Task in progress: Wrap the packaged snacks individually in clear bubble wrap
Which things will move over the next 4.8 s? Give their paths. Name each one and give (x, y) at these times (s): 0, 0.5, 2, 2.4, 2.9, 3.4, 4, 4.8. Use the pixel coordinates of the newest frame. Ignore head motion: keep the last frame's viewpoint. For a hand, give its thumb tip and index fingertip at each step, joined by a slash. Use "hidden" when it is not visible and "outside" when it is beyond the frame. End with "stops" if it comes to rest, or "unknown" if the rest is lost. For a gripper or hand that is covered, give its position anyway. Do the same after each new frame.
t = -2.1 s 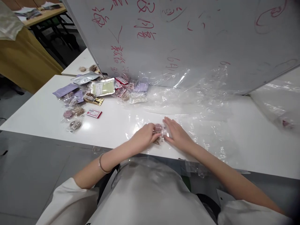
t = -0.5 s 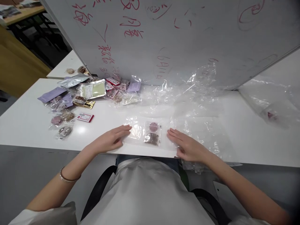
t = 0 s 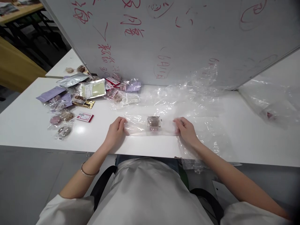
clear plastic wrap sheet: (152, 125) (150, 128) (150, 133) (149, 131) (148, 125) (149, 125) (137, 125) (151, 126)
pink round snack in clear packet: (154, 128) (151, 136) (147, 129) (147, 128) (146, 129) hidden hidden hidden
brown snack in clear packet: (154, 121) (152, 126) (150, 141) (150, 136) (148, 119) (150, 119) hidden hidden
left hand: (124, 120)/(126, 124) (127, 130)/(131, 125) (132, 148)/(137, 135) (118, 138)/(125, 136) (122, 117)/(118, 110) (158, 130)/(160, 120) (147, 141)/(152, 126) (153, 132)/(155, 121)
right hand: (175, 120)/(176, 126) (172, 129)/(168, 123) (171, 144)/(163, 132) (176, 131)/(171, 128) (169, 116)/(173, 118) (172, 111)/(171, 116) (146, 127)/(142, 116) (153, 132)/(147, 125)

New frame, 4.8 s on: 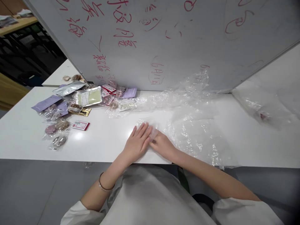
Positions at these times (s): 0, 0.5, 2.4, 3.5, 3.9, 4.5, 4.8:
clear plastic wrap sheet: (148, 133) (150, 138) (269, 110) (254, 103) hidden hidden hidden
red and white flat packet: (81, 126) (81, 126) (81, 126) (81, 126) (83, 126) (86, 127) (88, 127)
left hand: (149, 138)/(152, 127) (145, 134)/(149, 126) (141, 117)/(141, 116) (142, 120)/(144, 120) (140, 117)/(140, 117) (101, 124)/(96, 122) (94, 128)/(88, 122)
right hand: (149, 138)/(143, 131) (145, 167)/(147, 139) (250, 100)/(255, 105) (242, 105)/(252, 103) unknown

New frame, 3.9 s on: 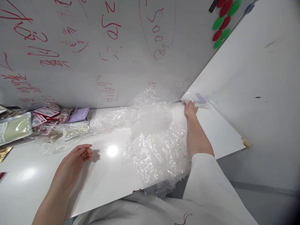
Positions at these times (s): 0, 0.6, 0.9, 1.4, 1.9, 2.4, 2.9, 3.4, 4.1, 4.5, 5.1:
red and white flat packet: outside outside outside (69, 183) (63, 190) (63, 190) (63, 190) (63, 190) (80, 181) (33, 200) (105, 165)
large crinkled clear wrap sheet: (98, 124) (98, 124) (98, 124) (94, 129) (69, 124) (39, 134) (93, 155) (100, 151) (106, 150) (102, 154) (102, 154)
left hand: (86, 148)/(90, 146) (15, 177)/(10, 173) (9, 183)/outside (75, 176)/(68, 158) (27, 155)/(64, 141) outside (12, 116)/(14, 121) (28, 140)/(36, 137) (88, 185)/(93, 168) (56, 196)/(56, 180) (1, 176)/outside

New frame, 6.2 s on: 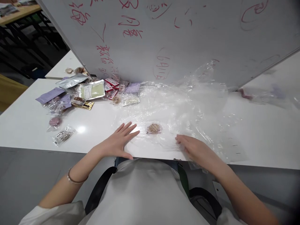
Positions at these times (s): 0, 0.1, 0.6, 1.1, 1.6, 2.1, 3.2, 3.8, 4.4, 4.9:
red and white flat packet: (154, 131) (154, 131) (150, 145) (147, 139) (146, 136) (146, 130) (139, 127) (140, 120) (138, 110) (137, 116)
round brown cookie in clear packet: (154, 128) (154, 128) (150, 139) (146, 137) (146, 133) (147, 133) (140, 125) (140, 119) (140, 107) (140, 115)
large crinkled clear wrap sheet: (157, 119) (157, 119) (152, 121) (148, 120) (147, 121) (147, 123) (142, 126) (141, 121) (138, 113) (136, 118)
left hand: (134, 157)/(141, 132) (132, 152)/(137, 135) (124, 130)/(122, 137) (124, 139)/(129, 133) (123, 142)/(130, 139) (121, 128)/(115, 136) (114, 124)/(113, 126) (116, 124)/(119, 123) (106, 108)/(109, 109) (107, 118)/(107, 120)
right hand: (186, 146)/(176, 144) (189, 146)/(181, 144) (175, 123)/(179, 129) (176, 128)/(175, 123) (173, 134)/(162, 132) (178, 127)/(182, 130) (172, 119)/(181, 123) (173, 116)/(169, 118) (163, 109)/(168, 110) (168, 110)/(161, 111)

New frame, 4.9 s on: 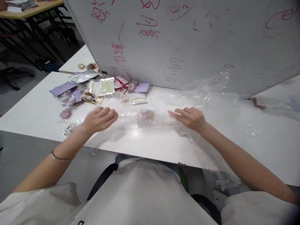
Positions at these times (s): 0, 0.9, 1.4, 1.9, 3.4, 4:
large crinkled clear wrap sheet: (144, 117) (147, 117) (135, 115) (132, 117) outside (278, 94)
left hand: (115, 114)/(116, 116) (158, 133)/(157, 119) (149, 135)/(153, 132) (129, 124)/(129, 124) (156, 115)/(157, 112) (160, 121)/(161, 124)
right hand: (177, 113)/(169, 113) (183, 114)/(184, 111) (147, 125)/(141, 122) (147, 129)/(139, 124) outside (209, 103)/(206, 102)

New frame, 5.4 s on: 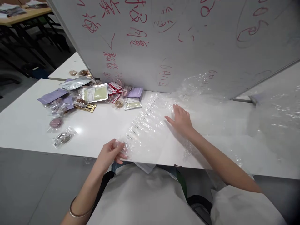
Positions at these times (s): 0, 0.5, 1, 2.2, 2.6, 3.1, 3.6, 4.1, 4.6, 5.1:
clear air-cushion sheet with dashed marks: (150, 131) (158, 131) (157, 130) (157, 130) (154, 126) (156, 124) (156, 121) (155, 121) (154, 126) (154, 128)
small tan snack in clear packet: (119, 103) (119, 103) (140, 115) (156, 137) (156, 144) (157, 136) (159, 132) (155, 137) (153, 134) (155, 130)
left hand: (127, 144)/(122, 148) (123, 120)/(121, 123) (137, 120)/(140, 113) (139, 164)/(150, 149) (145, 148)/(150, 148) (148, 129)/(143, 134) (157, 137)/(157, 129) (153, 136)/(153, 129) (142, 134)/(145, 130) (149, 136)/(152, 126)
right hand: (164, 117)/(170, 106) (152, 125)/(151, 112) (160, 110)/(158, 103) (160, 143)/(156, 130) (160, 149)/(153, 140) (164, 131)/(163, 134) (163, 123)/(162, 124) (157, 143)/(152, 127) (164, 136)/(156, 130) (166, 128)/(167, 131)

